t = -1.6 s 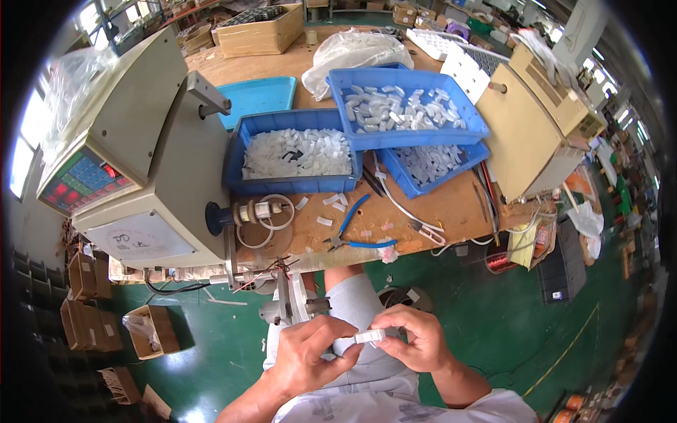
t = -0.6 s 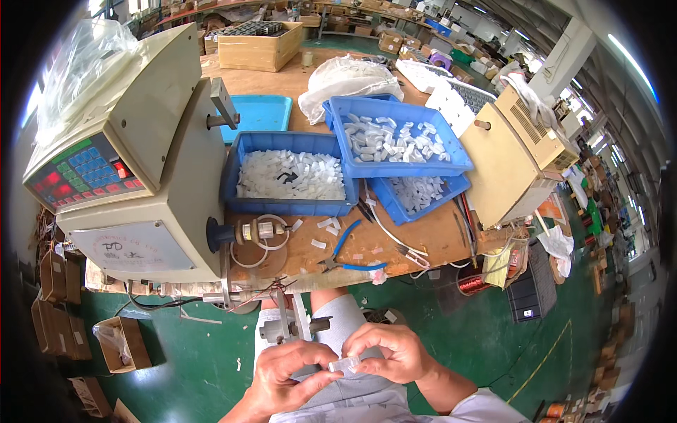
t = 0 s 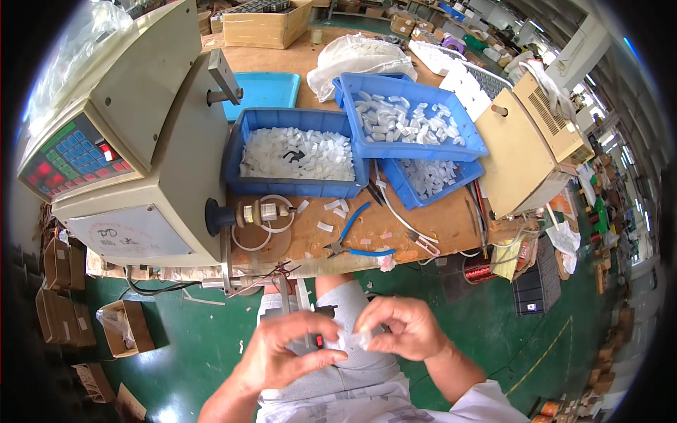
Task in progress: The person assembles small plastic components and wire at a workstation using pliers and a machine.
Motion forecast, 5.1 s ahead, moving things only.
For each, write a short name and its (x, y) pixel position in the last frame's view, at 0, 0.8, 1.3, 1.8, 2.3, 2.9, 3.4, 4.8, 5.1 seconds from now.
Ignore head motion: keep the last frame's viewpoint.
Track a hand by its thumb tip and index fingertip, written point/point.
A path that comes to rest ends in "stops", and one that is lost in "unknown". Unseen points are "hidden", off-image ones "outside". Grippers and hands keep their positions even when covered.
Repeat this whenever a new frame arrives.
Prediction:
roll of clear tape: (303, 299) (303, 299) (303, 299) (303, 299) (303, 299) (303, 299) (303, 299) (310, 318) (306, 313)
metal spindle chuck: (260, 214) (280, 219) (284, 218) (288, 217) (287, 217) (286, 217) (285, 218) (279, 215) (279, 215)
left hand: (340, 360)/(332, 327) (268, 193)/(264, 197) (274, 190)/(268, 199) (273, 190)/(268, 198) (274, 190)/(268, 196) (273, 186)/(264, 200) (272, 188)/(263, 201) (269, 240)/(274, 208) (270, 240)/(274, 209)
right hand: (367, 344)/(366, 329) (323, 176)/(318, 169) (309, 167)/(308, 163) (314, 171)/(312, 166) (317, 165)/(313, 161) (308, 212)/(301, 204) (301, 217)/(295, 202) (306, 263)/(302, 255) (302, 258)/(298, 240)

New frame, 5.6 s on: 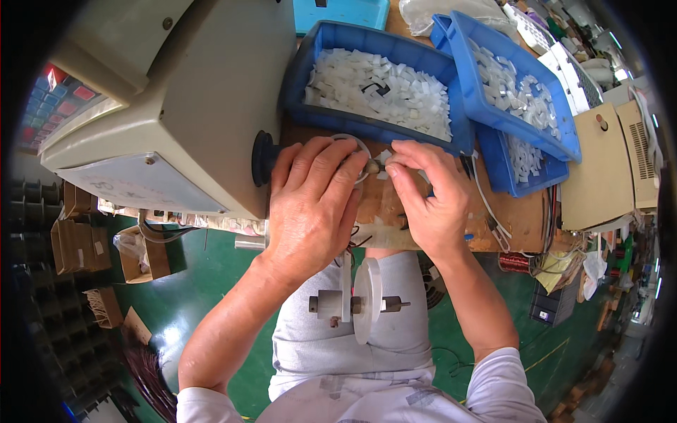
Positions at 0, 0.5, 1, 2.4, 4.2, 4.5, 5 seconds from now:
metal spindle chuck: (364, 166) (366, 166) (367, 166) (348, 161) stops
left hand: (346, 194)/(361, 154) (349, 195)/(362, 154) (349, 199)/(363, 155) (353, 98)/(341, 103) (371, 221)/(359, 113) unknown
right hand: (393, 169)/(397, 146) (390, 157)/(393, 141) (418, 133)/(423, 114) (460, 203)/(459, 200) stops

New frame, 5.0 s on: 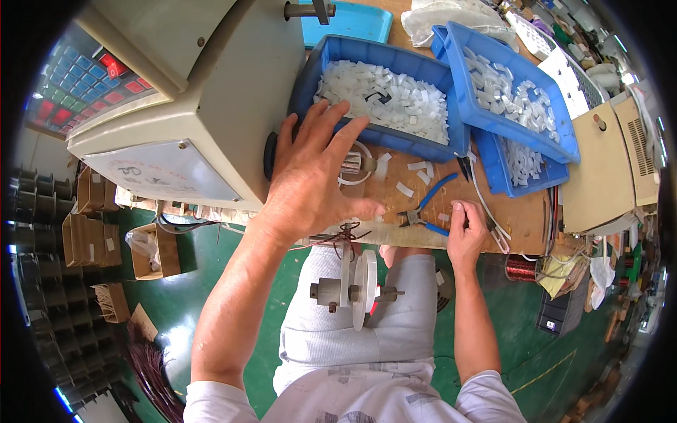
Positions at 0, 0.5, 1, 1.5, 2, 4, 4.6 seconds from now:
blue-handled cutting pliers: (424, 213) (424, 213) (424, 213) (424, 213) (425, 209) (440, 246) (438, 242)
metal spindle chuck: (351, 163) (351, 163) (351, 163) (351, 160) (348, 161) (348, 161) (369, 163)
right hand: (458, 206)/(456, 203) (458, 205)/(456, 203) (458, 205)/(457, 203) (437, 221)/(449, 191) (434, 224)/(429, 192) (382, 190)/(387, 184) (384, 186)/(392, 191)

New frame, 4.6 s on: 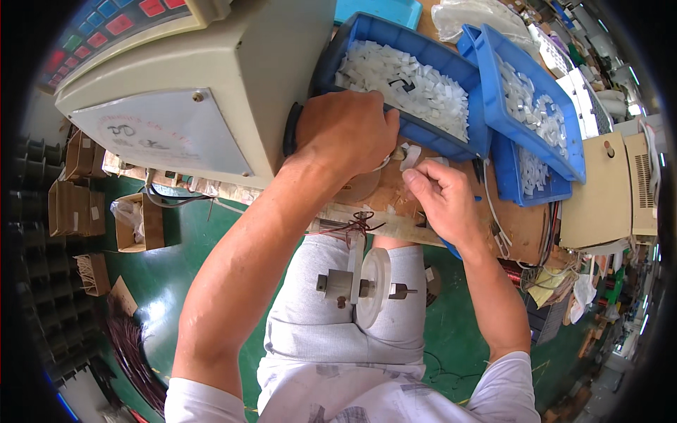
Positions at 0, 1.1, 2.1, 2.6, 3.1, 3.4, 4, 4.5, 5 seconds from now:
blue-handled cutting pliers: (446, 241) (449, 219) stops
small white plastic piece: hidden hidden hidden hidden hidden (422, 161) (418, 156) (411, 152) (408, 154)
metal spindle chuck: (388, 152) (352, 155) (381, 153) (383, 151) (386, 149) (387, 147) (383, 148) stops
left hand: (390, 114)/(367, 117) (371, 118)/(349, 124) (385, 109)/(364, 115) (400, 118)/(379, 123) (402, 116)/(381, 121) (387, 132)/(377, 122) (387, 150)/(381, 141) (386, 151)/(383, 145) (385, 145)/(381, 141)
right hand: (402, 178)/(407, 184) (401, 142)/(375, 165) (553, 124)/(554, 106) (417, 88)/(426, 86) (441, 116)/(439, 120) (419, 167)/(415, 157) (409, 172)/(411, 155) (399, 171)/(406, 153) (395, 230)/(389, 232)

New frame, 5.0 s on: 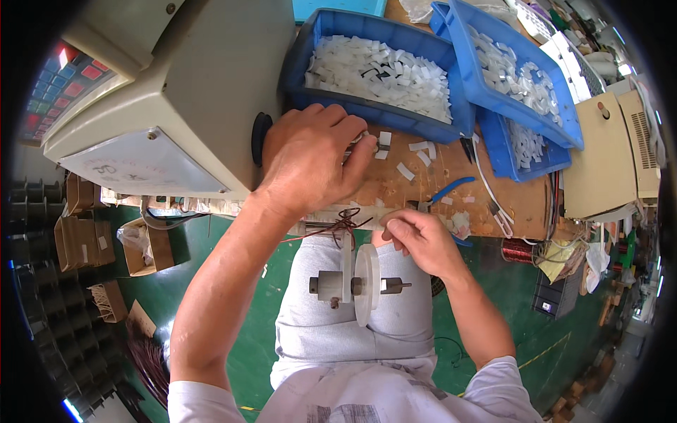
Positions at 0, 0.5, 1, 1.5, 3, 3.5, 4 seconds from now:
metal spindle chuck: (358, 143) (359, 141) (359, 143) hidden (342, 143) stops
left hand: (363, 139)/(359, 135) (369, 141)/(358, 137) (365, 140)/(360, 136) (371, 174)/(372, 142) (368, 318)/(344, 258) (376, 281)/(365, 234) (382, 251)/(380, 249)
right hand: (389, 222)/(384, 225) (381, 219)/(381, 223) (399, 196)/(396, 195) (380, 235)/(368, 217) (371, 244)/(369, 247) (383, 240)/(384, 234) (402, 238)/(404, 229)

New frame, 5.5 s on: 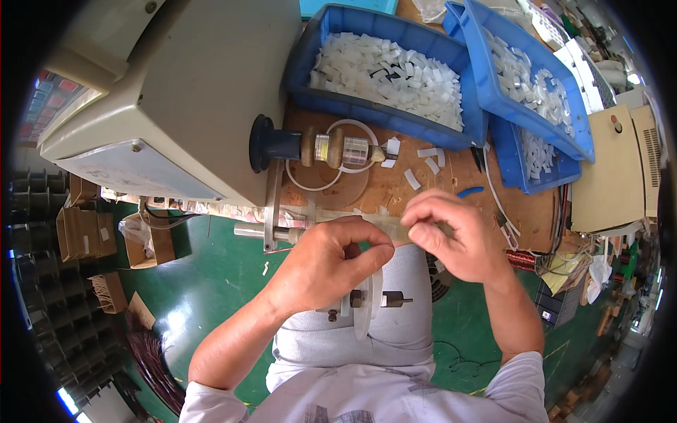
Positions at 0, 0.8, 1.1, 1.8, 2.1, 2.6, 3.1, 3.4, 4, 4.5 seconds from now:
metal spindle chuck: (345, 149) (362, 152) (362, 153) (364, 153) (362, 153) (366, 150) (364, 147) (351, 144) stops
left hand: (388, 255)/(385, 251) (351, 168)/(362, 128) unknown
right hand: (410, 230)/(411, 222) (401, 150)/(406, 142) (402, 143)/(405, 136) (416, 135)/(416, 127) (392, 135)/(394, 155) (441, 215)/(431, 219) (472, 200)/(468, 196) (486, 194)/(478, 191) stops

